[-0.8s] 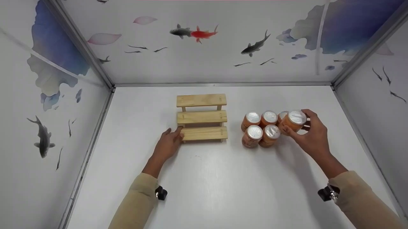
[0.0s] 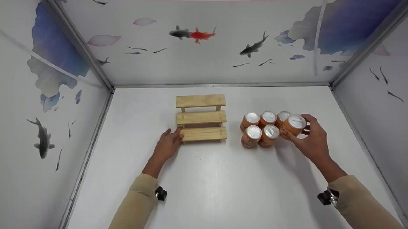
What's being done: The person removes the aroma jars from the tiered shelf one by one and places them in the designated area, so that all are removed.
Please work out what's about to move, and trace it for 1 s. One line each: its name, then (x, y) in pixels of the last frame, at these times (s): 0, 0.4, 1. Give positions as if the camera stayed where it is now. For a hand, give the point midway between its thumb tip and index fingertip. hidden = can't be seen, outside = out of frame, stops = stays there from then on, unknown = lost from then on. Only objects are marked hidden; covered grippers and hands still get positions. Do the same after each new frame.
orange aroma jar with silver lid: (293, 126) (291, 131) (287, 135)
right hand: (294, 125) (292, 130) (286, 134)

